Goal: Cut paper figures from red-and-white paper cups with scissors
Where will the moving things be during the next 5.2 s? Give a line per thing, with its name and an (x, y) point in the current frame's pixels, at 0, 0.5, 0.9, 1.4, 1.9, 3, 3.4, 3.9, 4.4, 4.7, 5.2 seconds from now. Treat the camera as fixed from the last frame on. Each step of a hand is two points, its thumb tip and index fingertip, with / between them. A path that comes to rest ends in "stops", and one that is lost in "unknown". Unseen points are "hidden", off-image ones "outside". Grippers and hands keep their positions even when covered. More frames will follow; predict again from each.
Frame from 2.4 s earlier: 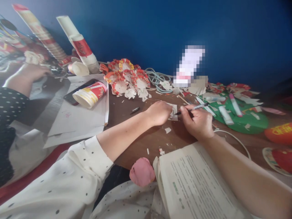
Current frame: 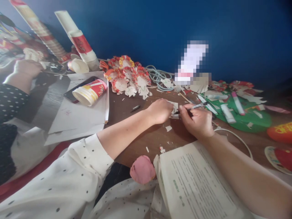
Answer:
right hand: (181, 107)/(180, 114) (181, 107)/(181, 114) (181, 108)/(181, 114) (181, 108)/(181, 114) (181, 108)/(181, 115) (179, 110)/(179, 117) (179, 110)/(180, 120) stops

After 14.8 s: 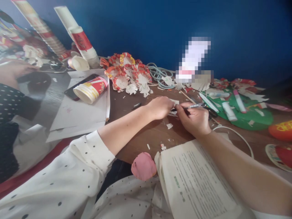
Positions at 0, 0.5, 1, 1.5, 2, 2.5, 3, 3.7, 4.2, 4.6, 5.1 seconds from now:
black and silver pen: (188, 107) (189, 107) (187, 107) (187, 108) (186, 109) (185, 110) (200, 108) (190, 108) (193, 105) (191, 104) (187, 112)
left hand: (168, 108)/(170, 111) (168, 108)/(169, 111) (166, 109)/(171, 111) (165, 111)/(171, 111) (165, 111)/(173, 110) (166, 111)/(175, 111) (162, 110)/(173, 109) (164, 111)/(173, 111) (163, 112)/(172, 111) (163, 113)/(172, 111) (163, 110)/(172, 110)
right hand: (178, 105)/(178, 117) (178, 105)/(178, 116) (178, 105)/(177, 117) (176, 106)/(175, 115) (175, 108)/(172, 109) (174, 108)/(171, 108) (186, 104)/(182, 101) (184, 104)/(179, 101) (186, 101)/(182, 99) (185, 101)/(181, 100) (179, 108)/(175, 108)

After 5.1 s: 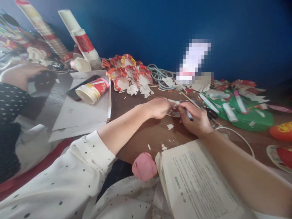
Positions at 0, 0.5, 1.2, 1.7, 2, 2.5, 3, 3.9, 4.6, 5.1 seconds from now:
black and silver pen: (188, 113) (184, 114) (185, 112) (186, 112) (186, 112) (195, 109) (190, 110) (189, 109) stops
left hand: (164, 111)/(173, 111) (160, 104)/(173, 104) (162, 108)/(174, 109) (171, 104)/(173, 104) (170, 106)/(172, 100) stops
right hand: (180, 109)/(176, 108) (179, 111)/(175, 110) (178, 108)/(176, 109) (178, 107)/(176, 109) (178, 108)/(176, 108) (183, 105)/(177, 101) (176, 109)/(174, 106) stops

